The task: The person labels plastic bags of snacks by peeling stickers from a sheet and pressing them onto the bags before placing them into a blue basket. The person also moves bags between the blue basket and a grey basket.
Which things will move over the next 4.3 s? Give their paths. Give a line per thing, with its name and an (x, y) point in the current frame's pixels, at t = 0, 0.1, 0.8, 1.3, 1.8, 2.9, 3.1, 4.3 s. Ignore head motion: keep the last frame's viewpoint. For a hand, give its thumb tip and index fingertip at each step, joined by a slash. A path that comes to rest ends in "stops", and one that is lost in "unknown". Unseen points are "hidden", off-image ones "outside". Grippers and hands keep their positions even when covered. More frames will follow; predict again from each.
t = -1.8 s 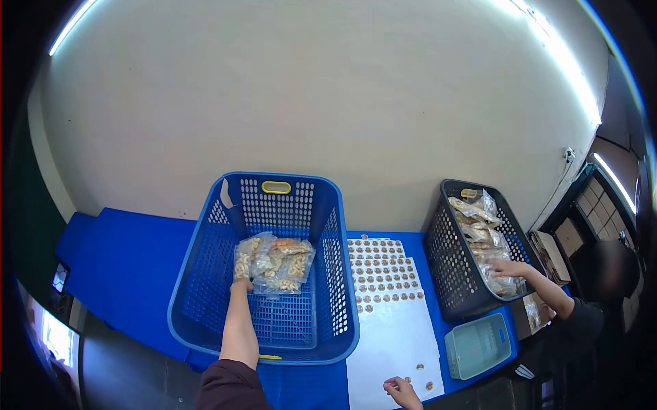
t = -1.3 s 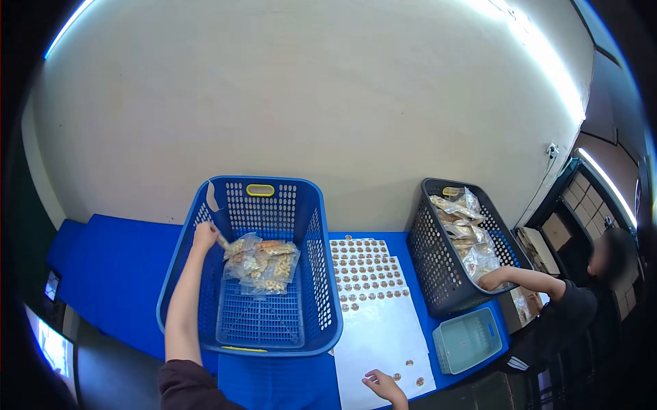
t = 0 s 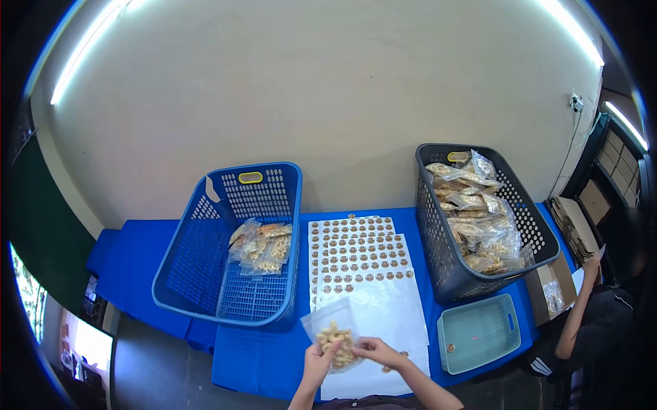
clear bag of cashews: (334, 337) (317, 335) (313, 338) (318, 340) (321, 341) (340, 335) (352, 335) (373, 352)
round brown sticker: (348, 288) (348, 288) (348, 288) (348, 288) (349, 288) (387, 318) (387, 335) (377, 355)
left hand: (338, 343)/(338, 337) (319, 340)/(321, 334) (311, 341)/(314, 335) (310, 341)/(319, 337) (314, 342)/(322, 338) (340, 342)/(333, 326) (352, 343)/(348, 329) (372, 358)/(371, 345)
right hand: (353, 353)/(348, 347) (350, 337)/(344, 331) (348, 300)/(352, 286) (347, 300)/(352, 287) (346, 302)/(350, 288) (393, 319)/(390, 315) (394, 335)/(391, 327) (384, 357)/(394, 342)

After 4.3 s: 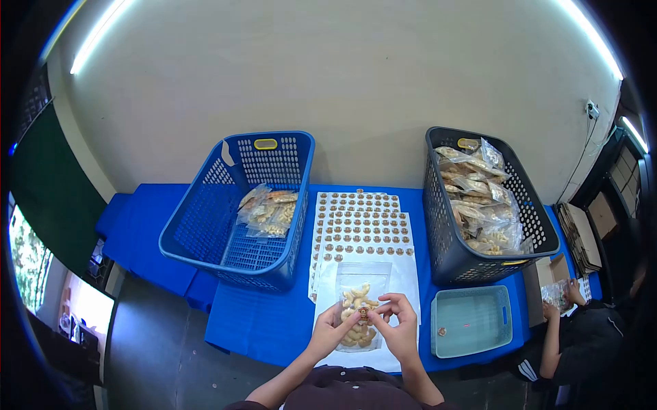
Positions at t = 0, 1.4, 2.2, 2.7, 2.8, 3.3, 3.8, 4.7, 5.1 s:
clear bag of cashews: (360, 309) (366, 300) (367, 299) (363, 300) (364, 300) (368, 288) (369, 289) (371, 296) (372, 294)
round brown sticker: (363, 312) (366, 304) (367, 302) (364, 304) (364, 304) (371, 292) (372, 292) (371, 300) (372, 298)
left hand: (358, 315)/(360, 303) (362, 306)/(363, 300) (364, 302)/(362, 296) (358, 306)/(357, 299) (361, 306)/(360, 298) (363, 294)/(359, 294) (367, 299)/(362, 291) stops
right hand: (370, 315)/(381, 301) (375, 302)/(375, 297) (371, 296)/(373, 297) (369, 294)/(371, 290) (367, 298)/(370, 293) (369, 302)/(373, 290) (373, 300)/(376, 291) (374, 299)/(371, 296) (374, 294)/(377, 291)

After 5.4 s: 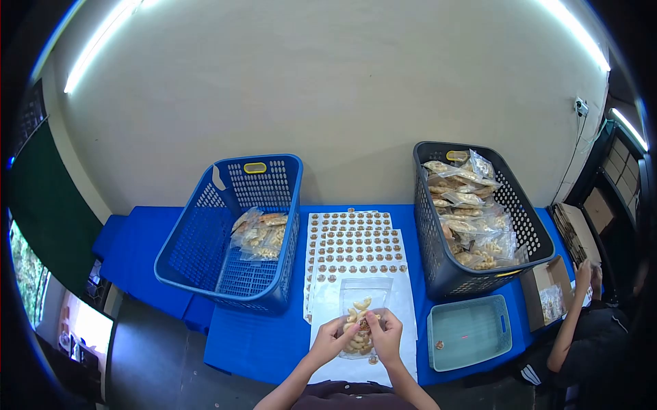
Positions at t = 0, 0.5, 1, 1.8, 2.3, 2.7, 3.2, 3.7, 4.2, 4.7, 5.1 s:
clear bag of cashews: (362, 319) (360, 318) (356, 316) (348, 323) (344, 332) (328, 333) (318, 325) (333, 312) (346, 329) (328, 319) (307, 317)
round brown sticker: (363, 322) (362, 322) (359, 318) (348, 330) hidden hidden hidden (321, 317) (315, 317) (310, 317) (305, 316)
left hand: (358, 326)/(357, 322) (357, 321)/(358, 320) (351, 321)/(350, 319) (329, 307)/(334, 306) (342, 311)/(342, 314) (329, 311)/(328, 316) (309, 299)/(311, 304) (311, 306)/(309, 301) (340, 318)/(342, 321) (309, 292)/(317, 307) (281, 272)/(285, 291)
right hand: (367, 315)/(367, 318) (368, 318)/(366, 317) (357, 326)/(359, 312) (351, 328)/(350, 323) (353, 317)/(358, 310) (340, 325)/(349, 326) (342, 333)/(349, 334) (358, 321)/(356, 322) (347, 322)/(354, 318) (339, 335)/(350, 339) (344, 337)/(340, 342)

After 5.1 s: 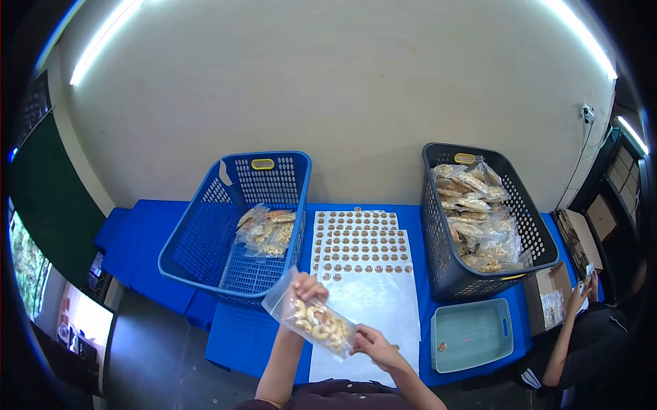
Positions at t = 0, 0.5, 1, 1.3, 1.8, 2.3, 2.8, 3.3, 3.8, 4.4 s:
clear bag of cashews: (312, 316) (347, 302) (347, 305) (343, 307) (465, 212) (481, 223) stops
round brown sticker: (313, 315) (350, 303) (350, 306) (351, 311) hidden hidden hidden hidden hidden hidden
clear bag of cashews: (251, 215) (251, 215) (251, 215) (251, 215) (251, 215) (251, 215) (251, 215) (251, 215) (249, 215) (255, 173)
left hand: (290, 270)/(294, 288) (340, 310)/(350, 305) (346, 316)/(350, 309) (351, 318)/(351, 306) (344, 326)/(345, 307) (302, 314)/(305, 304) (265, 237)/(267, 232) (253, 227)/(250, 223) (258, 230)/(255, 224) (259, 188)/(253, 171)
right hand: (351, 336)/(347, 341) (366, 331)/(365, 333) (360, 337)/(356, 337) (366, 335)/(365, 326) (471, 242)/(460, 236) (396, 324)/(390, 328) (396, 319)/(390, 322) (365, 320)/(362, 316) (350, 329)/(348, 326) (365, 337)/(361, 335)

